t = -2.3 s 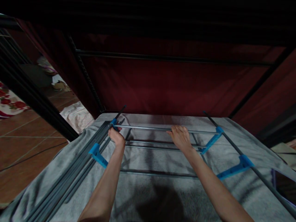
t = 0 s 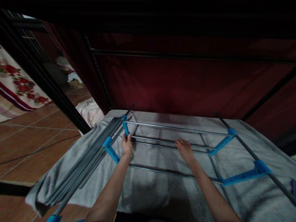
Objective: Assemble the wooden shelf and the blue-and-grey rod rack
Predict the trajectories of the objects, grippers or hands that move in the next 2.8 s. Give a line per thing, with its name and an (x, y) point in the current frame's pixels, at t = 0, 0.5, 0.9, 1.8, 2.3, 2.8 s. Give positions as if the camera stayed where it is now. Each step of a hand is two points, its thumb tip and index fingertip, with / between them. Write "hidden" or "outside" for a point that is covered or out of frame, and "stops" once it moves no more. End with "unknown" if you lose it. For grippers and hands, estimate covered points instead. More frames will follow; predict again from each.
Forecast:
right hand: (175, 145)/(175, 144) (175, 144)/(175, 144) (176, 153)/(173, 147) (164, 174)/(163, 172) stops

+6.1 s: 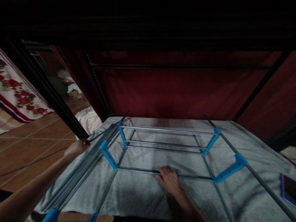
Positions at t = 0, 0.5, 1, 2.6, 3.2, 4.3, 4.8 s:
grey metal rod: hidden (95, 127) (111, 126) (126, 142) (134, 143) (146, 146) (155, 140)

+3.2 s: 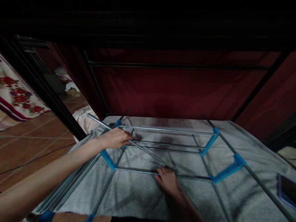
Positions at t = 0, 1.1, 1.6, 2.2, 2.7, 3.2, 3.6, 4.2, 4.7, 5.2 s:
grey metal rod: (133, 143) (144, 146) (154, 140) (160, 146) (164, 152) (163, 160) (160, 165) (158, 163) (159, 160) (158, 157)
left hand: (130, 143)/(129, 143) (142, 150)/(144, 148) (154, 143)/(154, 144) (162, 149)/(163, 149) (165, 155)/(166, 155) (162, 162)/(164, 161) (158, 166)/(160, 166) (156, 165)/(159, 163) (156, 163)/(159, 160) (143, 158)/(147, 156)
right hand: (157, 176)/(158, 173) (157, 175)/(158, 173) (157, 176)/(157, 172) (157, 176)/(157, 172) (157, 175)/(157, 172) (158, 174)/(158, 173) (161, 172)/(159, 174) (179, 166)/(178, 163) (183, 159)/(185, 156) (192, 160)/(202, 158)

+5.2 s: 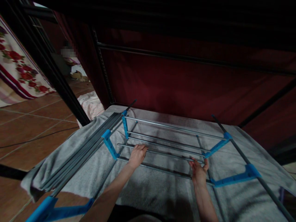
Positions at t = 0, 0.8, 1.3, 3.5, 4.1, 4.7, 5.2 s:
grey metal rod: (160, 153) (157, 150) (158, 150) (165, 153) (169, 157) (163, 157) (160, 156)
left hand: (145, 151)/(149, 150) (131, 146)/(134, 143) (130, 146)/(134, 142) (131, 147)/(138, 144) (134, 156)/(142, 152) (125, 165)/(134, 160) (121, 165)/(130, 159)
right hand: (195, 161)/(205, 160) (202, 161)/(201, 161) (202, 160)/(201, 160) (204, 164)/(204, 163) (209, 163)/(209, 163) (200, 155)/(202, 156) (194, 151)/(196, 152)

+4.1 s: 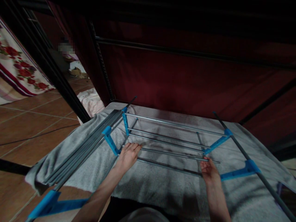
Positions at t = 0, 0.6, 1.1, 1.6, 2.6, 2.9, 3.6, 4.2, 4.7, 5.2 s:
grey metal rod: (169, 154) (164, 154) (161, 152) (159, 152) (168, 148) (167, 147) (165, 139) (166, 136) (168, 135) (169, 134)
left hand: (135, 152)/(143, 148) (126, 161)/(134, 156) (122, 161)/(130, 155) (120, 161)/(127, 156) (128, 156)/(135, 151) (129, 154)/(136, 149) (129, 139)/(136, 135) (139, 136)/(139, 132) (142, 132)/(141, 129) (142, 132)/(141, 130)
right hand: (209, 159)/(209, 159) (200, 151)/(202, 152) (194, 147)/(196, 149) (195, 148)/(196, 148) (205, 143)/(206, 143) (206, 142)/(206, 142) (206, 140)/(207, 140) (216, 147)/(222, 142) (215, 146)/(220, 140) (216, 146)/(221, 140)

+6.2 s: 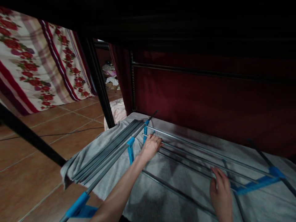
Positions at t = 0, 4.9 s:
grey metal rod: (185, 155) (190, 157)
left hand: (164, 145)/(161, 145) (143, 127)/(146, 130)
right hand: (211, 181)/(210, 169) (148, 136)/(146, 132)

